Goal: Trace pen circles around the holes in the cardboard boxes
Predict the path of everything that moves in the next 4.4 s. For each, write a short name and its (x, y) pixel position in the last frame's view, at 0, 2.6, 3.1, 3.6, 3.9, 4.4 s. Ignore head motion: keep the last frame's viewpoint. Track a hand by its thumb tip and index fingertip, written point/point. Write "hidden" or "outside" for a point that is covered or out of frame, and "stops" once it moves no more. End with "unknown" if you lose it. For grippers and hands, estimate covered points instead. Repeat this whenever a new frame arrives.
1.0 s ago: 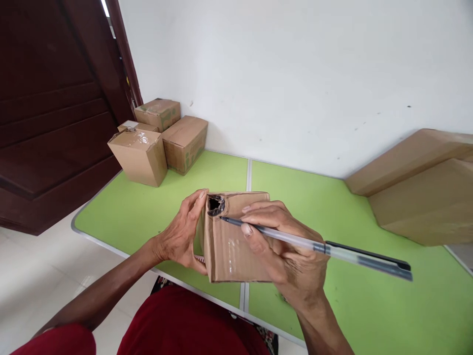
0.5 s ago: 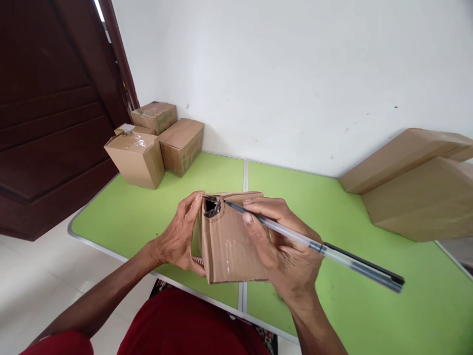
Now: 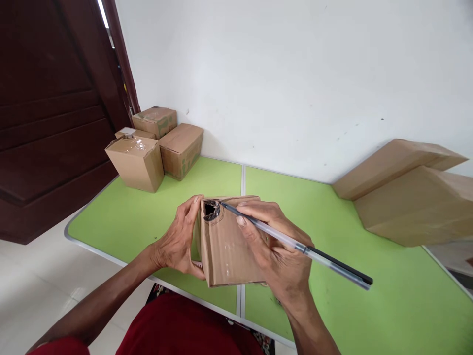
cardboard box with round corner hole: (231, 243) (228, 242) (224, 241) (219, 240) (217, 239) (219, 225)
black and clear pen: (297, 245) hidden hidden hidden hidden (259, 237)
smartphone: hidden hidden (214, 259) (237, 270) (289, 299) (306, 271)

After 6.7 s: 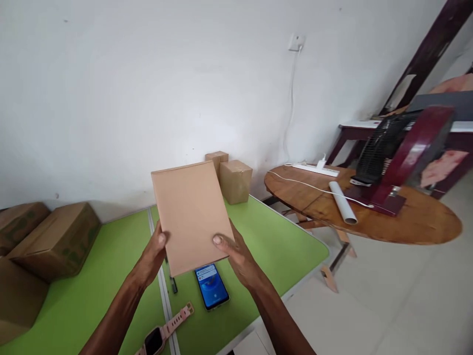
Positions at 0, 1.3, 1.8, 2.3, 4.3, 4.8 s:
cardboard box with round corner hole: (192, 215) hidden hidden hidden (173, 260) (173, 260)
cardboard box with torn corner and loose flap: (18, 301) (18, 301) (18, 301) (19, 310) outside (11, 351)
left hand: (161, 239)/(177, 216) (187, 279)/(182, 256) outside outside unknown

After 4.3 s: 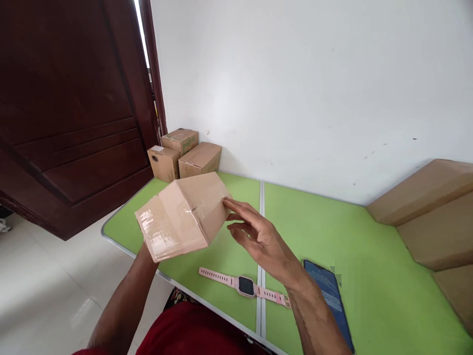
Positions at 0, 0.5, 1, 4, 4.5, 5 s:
cardboard box with torn corner and loose flap: (183, 216) (192, 210) (230, 212) (264, 198) (244, 215) (237, 235)
right hand: (225, 226)/(219, 201) (222, 224)/(229, 198) (239, 250)/(237, 202) (313, 191)/(276, 196) (289, 201)/(252, 212) (309, 231)/(279, 198)

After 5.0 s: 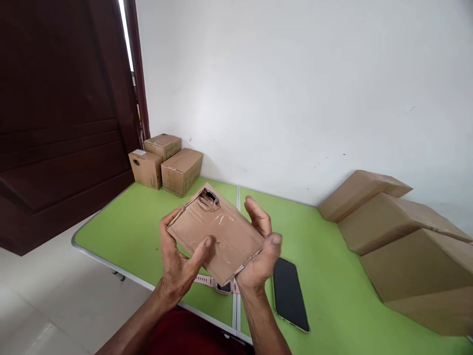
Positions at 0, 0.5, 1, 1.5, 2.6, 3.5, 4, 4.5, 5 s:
cardboard box with torn corner and loose flap: (216, 234) (217, 242) (217, 248) (225, 242) (243, 254) (210, 223) (220, 230) (247, 265) (255, 278)
black and clear pen: (255, 265) (255, 265) (255, 265) (255, 265) (255, 265) (255, 265) (301, 234) (366, 296) (340, 302)
left hand: (207, 234)/(180, 214) (203, 226)/(195, 221) (202, 221)/(200, 218) (208, 225)/(212, 212) (226, 276)/(230, 216) (201, 248)/(189, 203) (207, 253)/(198, 209) (226, 291)/(221, 220) (236, 318)/(223, 226)
right hand: (271, 226)/(250, 200) (230, 225)/(231, 221) (229, 236)/(228, 228) (221, 227)/(234, 229) (240, 235)/(251, 234) (260, 244)/(249, 238) (285, 228)/(281, 231) (279, 264)/(266, 254) (286, 279)/(273, 266)

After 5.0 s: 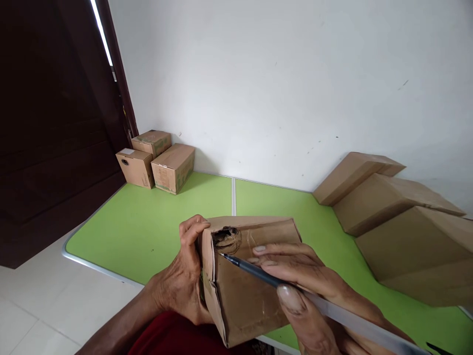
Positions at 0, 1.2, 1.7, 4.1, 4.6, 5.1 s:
cardboard box with torn corner and loose flap: (248, 276) (234, 252) (210, 225) hidden (211, 242) (214, 240)
black and clear pen: (333, 311) (431, 285) (248, 240) (256, 249) stops
smartphone: (288, 281) (288, 281) (288, 281) (198, 264) (286, 294) (297, 286)
left hand: (232, 318)/(210, 226) (219, 293)/(195, 218) (204, 249)/(184, 205) unknown
right hand: (276, 278)/(262, 268) (346, 237)/(338, 221) (245, 241)/(241, 233) (223, 246)/(180, 264) (323, 289)/(257, 282) (297, 280)/(295, 286)

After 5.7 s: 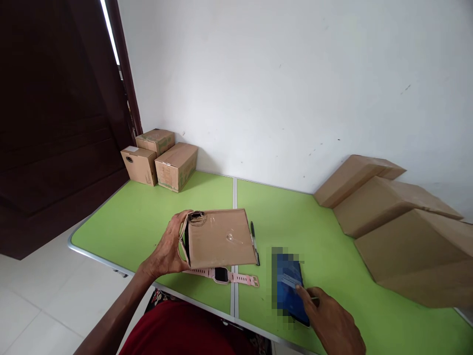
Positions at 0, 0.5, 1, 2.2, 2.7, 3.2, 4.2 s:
cardboard box with torn corner and loose flap: (218, 239) (213, 240) (208, 216) (318, 218) (359, 223) (362, 186) (335, 183)
left hand: (203, 266)/(193, 211) (202, 290)/(180, 206) (191, 239)/(184, 200) (296, 223)/(279, 202) (331, 206)/(328, 217) (349, 182)/(348, 204) (330, 198)/(318, 188)
right hand: (300, 282)/(301, 297) (224, 209)/(210, 209) (253, 195)/(222, 184) (367, 235)/(325, 226) (441, 257)/(400, 237) (364, 196)/(376, 192) unknown

